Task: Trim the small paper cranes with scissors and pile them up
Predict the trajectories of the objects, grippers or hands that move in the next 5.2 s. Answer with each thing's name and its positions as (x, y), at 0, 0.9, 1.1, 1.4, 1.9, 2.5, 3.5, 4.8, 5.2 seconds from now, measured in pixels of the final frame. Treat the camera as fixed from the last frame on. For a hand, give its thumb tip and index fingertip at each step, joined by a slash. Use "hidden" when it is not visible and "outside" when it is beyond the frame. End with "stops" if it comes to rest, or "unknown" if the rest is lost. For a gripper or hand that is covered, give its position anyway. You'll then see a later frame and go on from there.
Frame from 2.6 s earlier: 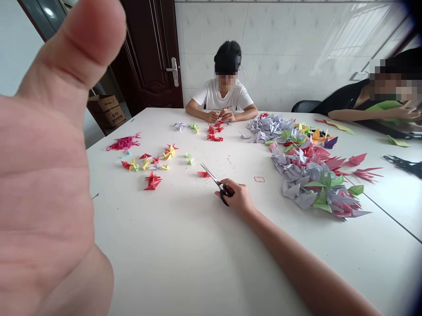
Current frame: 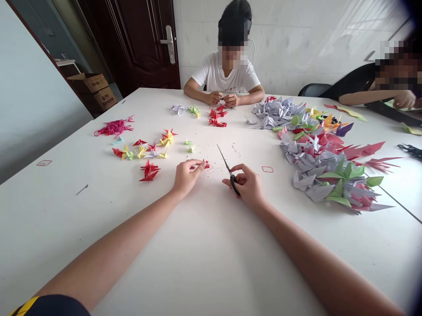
black-handled scissors: (229, 173) (226, 176) (226, 176) (225, 177) (225, 177) (223, 179) (222, 180) (223, 180) (227, 175)
left hand: (207, 163)/(208, 165) (204, 174)/(206, 168) (204, 173)/(206, 172) (205, 168)/(203, 168) (204, 167)/(205, 163) (199, 164)/(205, 161) (194, 166)/(203, 159) (199, 164)/(202, 161) (199, 163)/(200, 162)
right hand: (222, 181)/(231, 175) (219, 185)/(228, 178) (219, 185)/(227, 179) (218, 188)/(229, 183) (220, 186)/(230, 182) (226, 189)/(229, 184) (227, 190)/(229, 187) (228, 188)/(229, 187) (228, 184)/(232, 183)

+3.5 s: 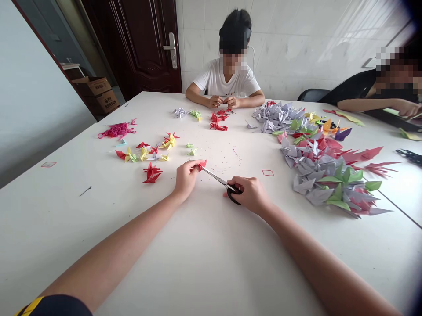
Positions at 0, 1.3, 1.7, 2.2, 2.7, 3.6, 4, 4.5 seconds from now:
black-handled scissors: (224, 183) (224, 183) (228, 178) (224, 181) (223, 182) (224, 182) (222, 183) (230, 175)
right hand: (229, 193)/(230, 190) (230, 191)/(230, 189) (229, 186)/(234, 186) (228, 192)/(230, 187) (228, 192)/(230, 189) (232, 190)/(231, 190) (229, 191)/(228, 192) (230, 184)/(236, 183)

